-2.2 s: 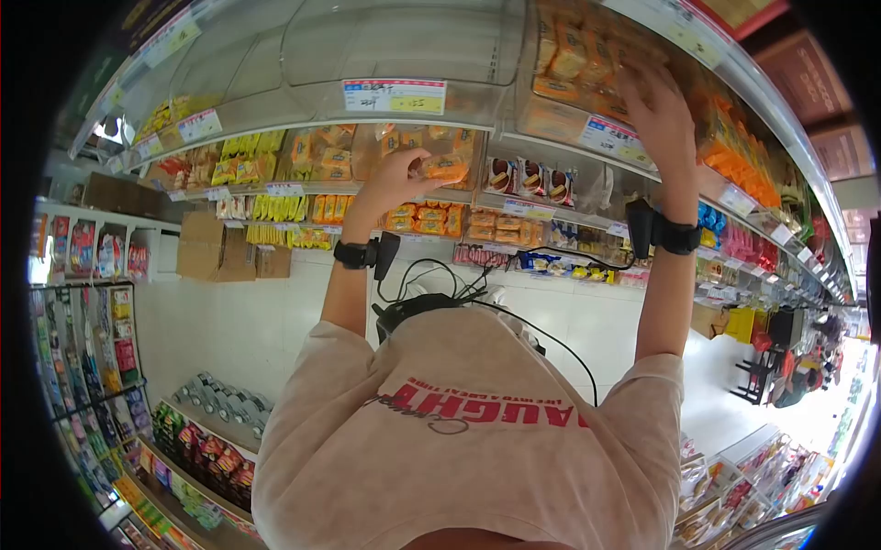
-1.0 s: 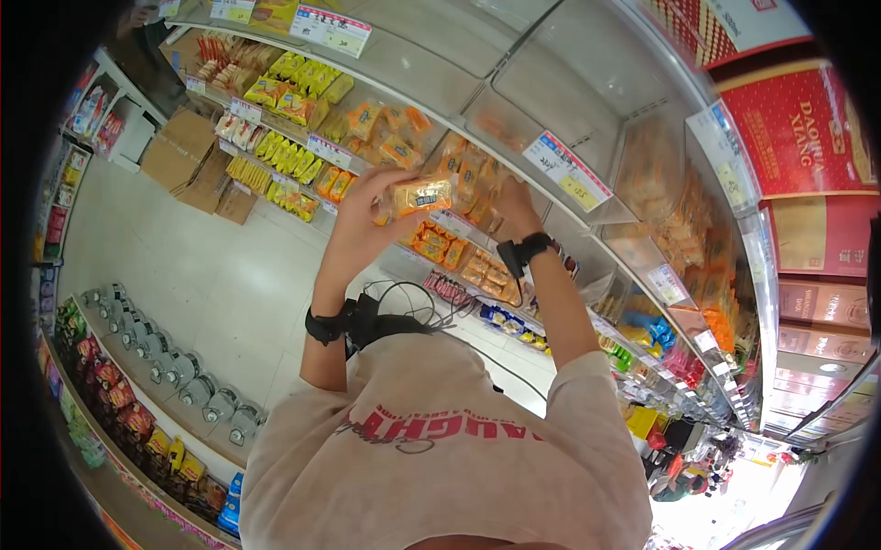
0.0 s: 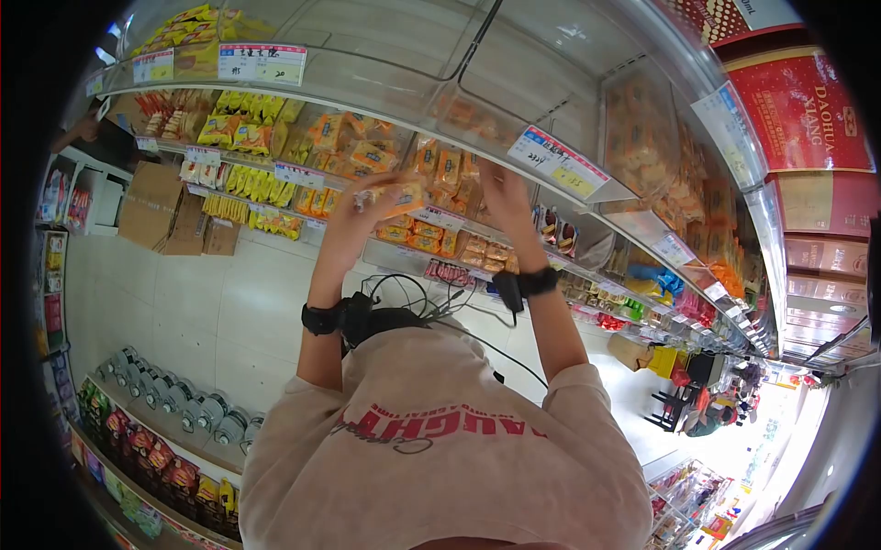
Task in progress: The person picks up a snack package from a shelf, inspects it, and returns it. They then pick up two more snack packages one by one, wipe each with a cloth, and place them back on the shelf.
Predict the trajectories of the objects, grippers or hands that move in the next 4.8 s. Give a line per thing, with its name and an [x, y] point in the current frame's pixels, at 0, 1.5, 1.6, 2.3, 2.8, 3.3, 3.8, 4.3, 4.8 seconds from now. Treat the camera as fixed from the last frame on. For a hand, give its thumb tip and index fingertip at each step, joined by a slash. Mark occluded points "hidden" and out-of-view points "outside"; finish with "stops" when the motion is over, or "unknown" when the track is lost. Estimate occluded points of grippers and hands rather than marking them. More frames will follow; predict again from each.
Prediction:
stack of orange snack packs: [391, 198] [491, 238] [508, 248] [608, 303] [692, 284] [722, 248] [713, 224] [707, 222] [706, 228]
left hand: [400, 189]/[401, 176] [463, 214]/[464, 203] [499, 249]/[502, 215] [590, 343]/[619, 244] [649, 311]/[707, 256] [712, 272]/[738, 233] [709, 241]/[714, 220] [704, 241]/[713, 224] [702, 239]/[732, 216]
right hand: [474, 170]/[484, 152] [535, 263]/[535, 236] [547, 272]/[552, 245] [606, 351]/[645, 272] [677, 323]/[730, 283] [704, 283]/[734, 262] [719, 248]/[738, 236] [708, 246]/[733, 221] [698, 250]/[727, 213]

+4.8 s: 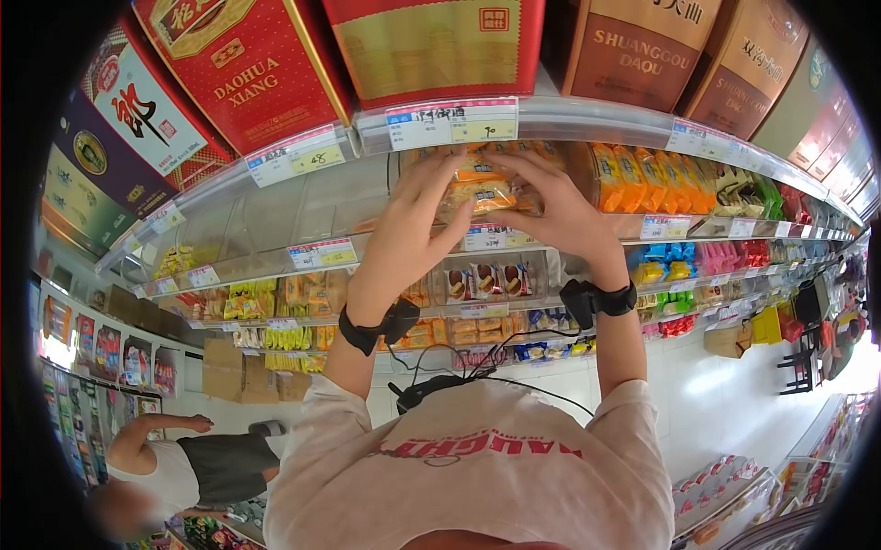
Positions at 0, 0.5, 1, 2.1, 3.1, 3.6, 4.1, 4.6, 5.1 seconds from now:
stack of orange snack packs: [478, 188] [454, 191] [454, 199] [442, 202] stops
pair of orange snack packs: hidden hidden hidden hidden hidden [384, 347] [274, 345] [265, 353] [287, 337]
left hand: [466, 206]/[466, 155] [444, 202]/[437, 179] [457, 212]/[448, 198] [379, 296]/[374, 298] [339, 311]/[341, 307] [314, 351]/[301, 312] [272, 343]/[270, 331] [250, 356]/[257, 346] [269, 349]/[269, 314]
right hand: [495, 215]/[486, 153] [470, 219]/[465, 170] [480, 199]/[488, 188] [471, 204]/[478, 195] [486, 147]/[493, 117] [366, 353]/[360, 313] [283, 304]/[280, 301] [308, 303]/[299, 283] [298, 360]/[273, 332]

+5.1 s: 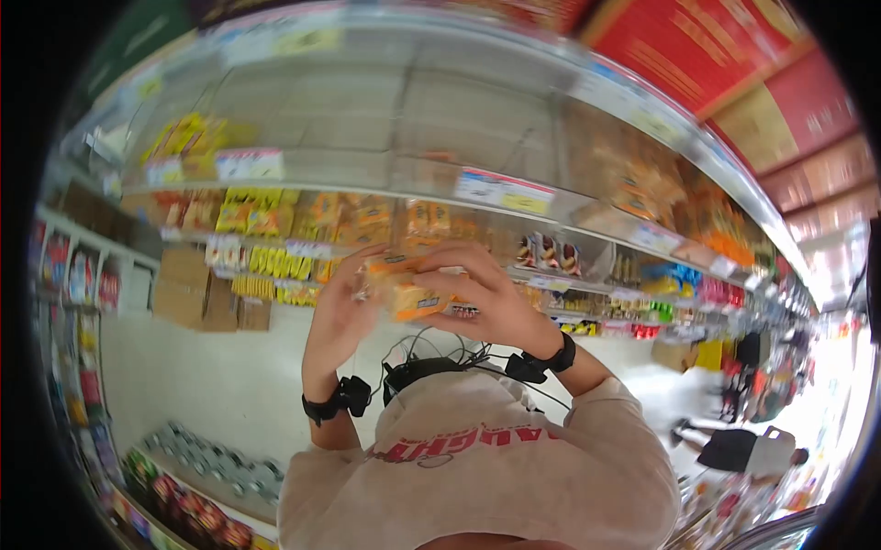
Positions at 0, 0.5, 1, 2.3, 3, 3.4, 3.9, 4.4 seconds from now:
pair of orange snack packs: [409, 286] [591, 289] [709, 222] [657, 208] [663, 204] stops
left hand: [387, 302]/[378, 247] [573, 327]/[588, 235] [668, 250]/[678, 206] [651, 240]/[673, 202] [648, 243]/[665, 217] [646, 243]/[669, 217] [647, 240]/[664, 215] [604, 291]/[603, 287]
right hand: [427, 321]/[416, 280] [605, 332]/[630, 254] [711, 252]/[747, 214] [664, 233]/[680, 211] [678, 222]/[685, 223] [675, 230]/[678, 231] [703, 271]/[714, 268] [737, 363]/[745, 354]

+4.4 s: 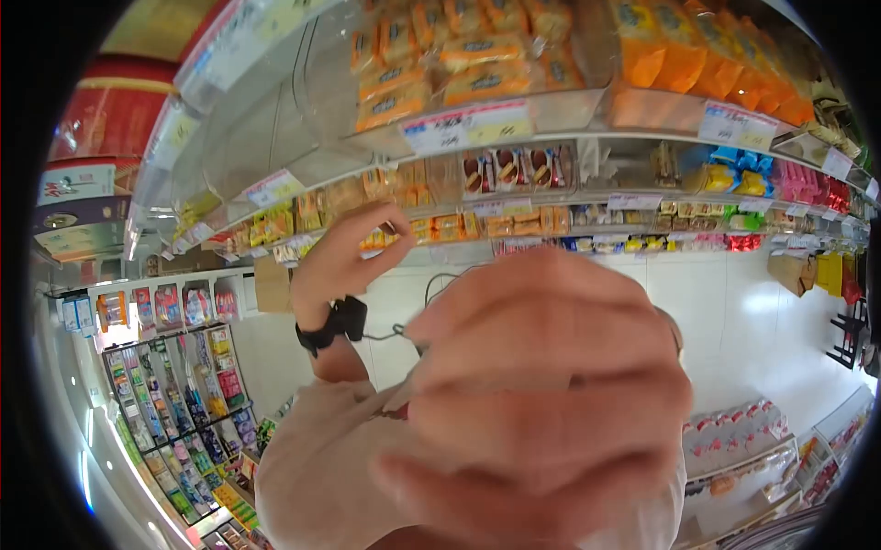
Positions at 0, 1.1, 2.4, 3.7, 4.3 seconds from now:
orange snack pack: hidden hidden [479, 146] hidden [549, 44]
left hand: [404, 239]/[401, 234] [410, 177]/[392, 146] [362, 288]/[265, 266] [524, 125]/[498, 44] [519, 129]/[495, 52]
right hand: [452, 454]/[433, 453] [164, 384]/[154, 362] [472, 225]/[457, 98] [546, 58]/[545, 39] [518, 95]/[537, 62]

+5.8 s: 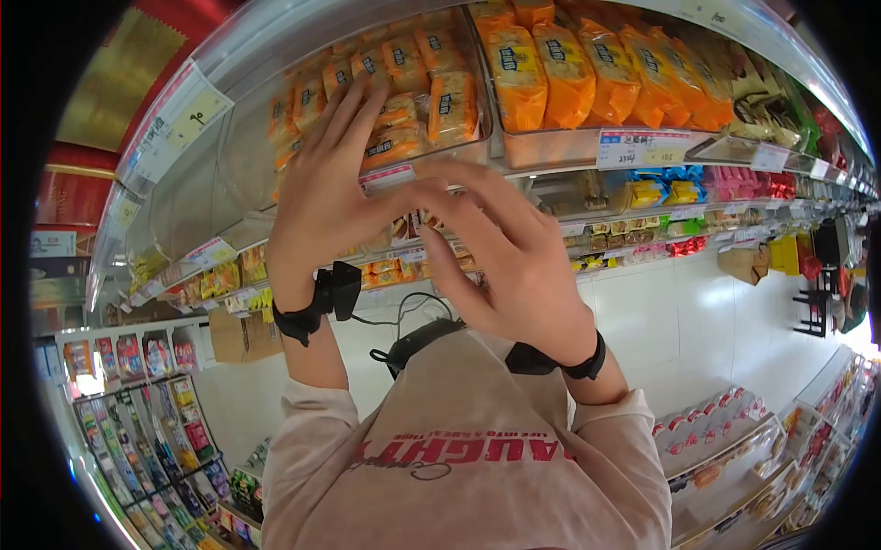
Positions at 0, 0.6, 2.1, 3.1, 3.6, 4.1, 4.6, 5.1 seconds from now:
bunch of orange snack packs: hidden hidden hidden hidden [249, 289] [235, 305] [244, 303] [249, 293]
left hand: [423, 188]/[381, 84] [419, 167]/[384, 84] [232, 334]/[235, 325] [250, 322]/[253, 312] [249, 309]/[252, 287] [232, 311]/[231, 294] [223, 302]/[243, 286] [247, 299]/[256, 283]
right hand: [435, 240]/[421, 195] [416, 201]/[436, 137] [308, 184]/[312, 165] [318, 226]/[319, 197] [257, 293]/[250, 268] [291, 253]/[280, 222] [261, 245]/[279, 238] [257, 306]/[237, 294]

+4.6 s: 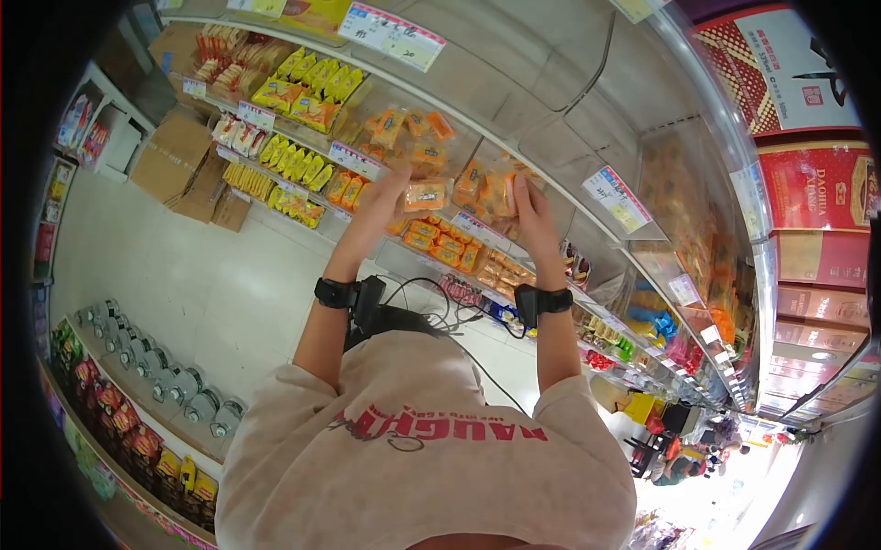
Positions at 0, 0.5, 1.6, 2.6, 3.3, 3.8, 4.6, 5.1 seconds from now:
bunch of orange snack packs: [424, 195] [466, 201] [452, 184] [438, 191] [484, 245] [599, 327] [700, 332] [726, 309]
left hand: [403, 166]/[426, 172] [450, 201]/[456, 191] [458, 194]/[451, 161] [428, 173]/[431, 170] [467, 256]/[475, 205] [573, 358]/[595, 260] [695, 327]/[719, 276] [736, 288]/[727, 282]
right hand: [518, 178]/[506, 178] [472, 227]/[470, 193] [524, 169]/[525, 161] [507, 208]/[514, 181] [490, 277]/[497, 228] [589, 374]/[626, 296] [683, 363]/[725, 323] [704, 325]/[748, 305]

